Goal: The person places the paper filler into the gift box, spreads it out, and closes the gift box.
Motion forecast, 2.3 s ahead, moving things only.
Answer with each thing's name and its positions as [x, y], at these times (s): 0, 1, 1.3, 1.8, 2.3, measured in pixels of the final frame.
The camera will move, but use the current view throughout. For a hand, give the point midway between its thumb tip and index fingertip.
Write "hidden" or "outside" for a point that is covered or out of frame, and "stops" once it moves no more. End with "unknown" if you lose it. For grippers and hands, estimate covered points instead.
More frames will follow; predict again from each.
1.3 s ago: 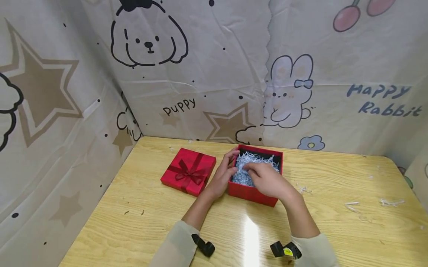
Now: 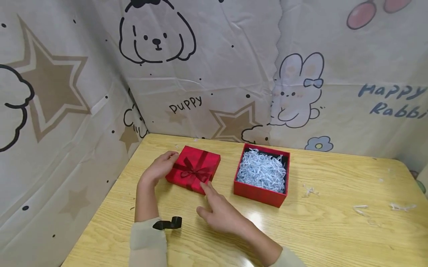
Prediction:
red gift box lid with bow: [194, 168] [208, 152] [231, 148] [268, 164] [266, 167]
left hand: [180, 153] [188, 141] [208, 140] [243, 155] [246, 159]
right hand: [199, 192] [227, 163] [256, 154] [287, 161] [283, 169]

